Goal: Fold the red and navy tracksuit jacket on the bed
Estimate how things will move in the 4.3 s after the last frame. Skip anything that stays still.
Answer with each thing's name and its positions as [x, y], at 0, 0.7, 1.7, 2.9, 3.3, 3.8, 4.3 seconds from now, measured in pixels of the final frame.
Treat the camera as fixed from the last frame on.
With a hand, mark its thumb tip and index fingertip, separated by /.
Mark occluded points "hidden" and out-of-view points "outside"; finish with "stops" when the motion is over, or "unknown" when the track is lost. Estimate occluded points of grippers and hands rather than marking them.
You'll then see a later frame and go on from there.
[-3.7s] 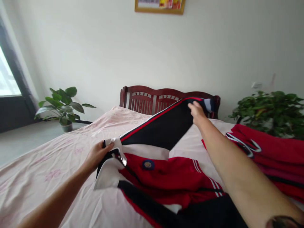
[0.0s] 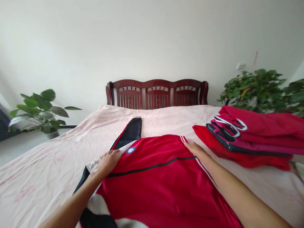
red and navy tracksuit jacket: [157, 177] [157, 175] [159, 179] [155, 189] [153, 183] [153, 185] [149, 186]
left hand: [119, 155]/[119, 151] [119, 146]/[113, 146] [117, 176]/[118, 164] [90, 196]/[97, 187] [86, 214]/[97, 191] [64, 219]/[78, 214] outside

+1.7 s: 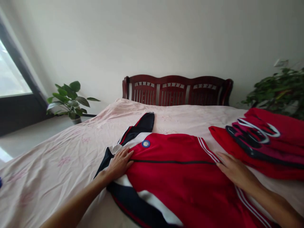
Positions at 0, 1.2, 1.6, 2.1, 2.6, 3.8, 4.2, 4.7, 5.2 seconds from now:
red and navy tracksuit jacket: [171, 171] [169, 177] [166, 173] [166, 175] [161, 175] [156, 170] stops
left hand: [132, 162]/[133, 152] [112, 172]/[116, 167] [109, 185]/[117, 170] [93, 186]/[102, 184] [77, 202]/[92, 199] [113, 171]/[110, 177] [108, 191]/[106, 185] [102, 186]/[103, 190] [97, 196]/[103, 192]
right hand: [217, 160]/[214, 153] [198, 140]/[196, 130] outside/[234, 220] outside outside/[247, 219] [209, 178]/[205, 166] [194, 161]/[188, 156] [168, 144]/[164, 143] [230, 182]/[220, 176]

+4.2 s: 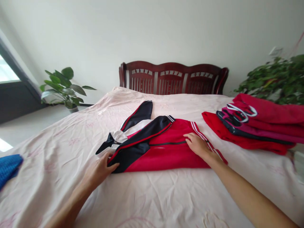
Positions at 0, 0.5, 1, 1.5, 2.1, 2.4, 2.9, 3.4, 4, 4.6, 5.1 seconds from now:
left hand: [117, 162]/[115, 158] [113, 158]/[113, 161] [109, 164]/[114, 162] [106, 162]/[107, 160] [107, 157]/[107, 157] [105, 160]/[103, 162] [109, 155]/[113, 152] [145, 158]/[146, 147] [142, 157]/[142, 145] [113, 147]/[115, 143] [108, 143]/[106, 142]
right hand: [188, 138]/[183, 135] [166, 126]/[162, 126] [214, 150]/[207, 147] [224, 167]/[212, 163] [221, 158]/[210, 150] [220, 163]/[210, 157] [233, 157]/[224, 150] [206, 159]/[200, 150] [206, 158]/[201, 149] [205, 159]/[201, 150] [207, 160]/[200, 153]

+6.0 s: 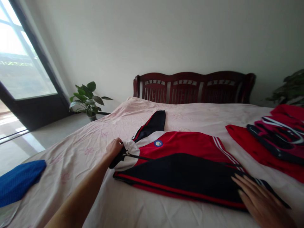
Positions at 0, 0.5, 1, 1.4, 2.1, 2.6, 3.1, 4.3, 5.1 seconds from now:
red and navy tracksuit jacket: [180, 163] [178, 164] [180, 164] [179, 160] [180, 160] [180, 162] [181, 163] [174, 163] [173, 162]
left hand: [123, 143]/[121, 142] [122, 169]/[125, 168] unknown
right hand: [244, 195]/[231, 182] [240, 194]/[231, 179] [207, 155]/[202, 147] [210, 165]/[206, 154] [214, 141]/[208, 139] [208, 139]/[202, 137] [224, 155]/[210, 149] [194, 155]/[183, 147] [192, 151]/[188, 153]

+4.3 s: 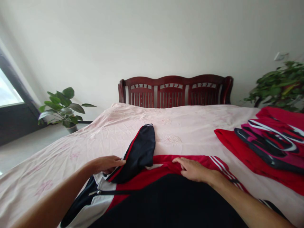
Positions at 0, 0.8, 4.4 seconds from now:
red and navy tracksuit jacket: [161, 189] [161, 188] [171, 199]
left hand: [127, 162]/[123, 168] [120, 145]/[127, 150] [125, 162]/[119, 167]
right hand: [185, 172]/[173, 162] [183, 169]/[178, 171] unknown

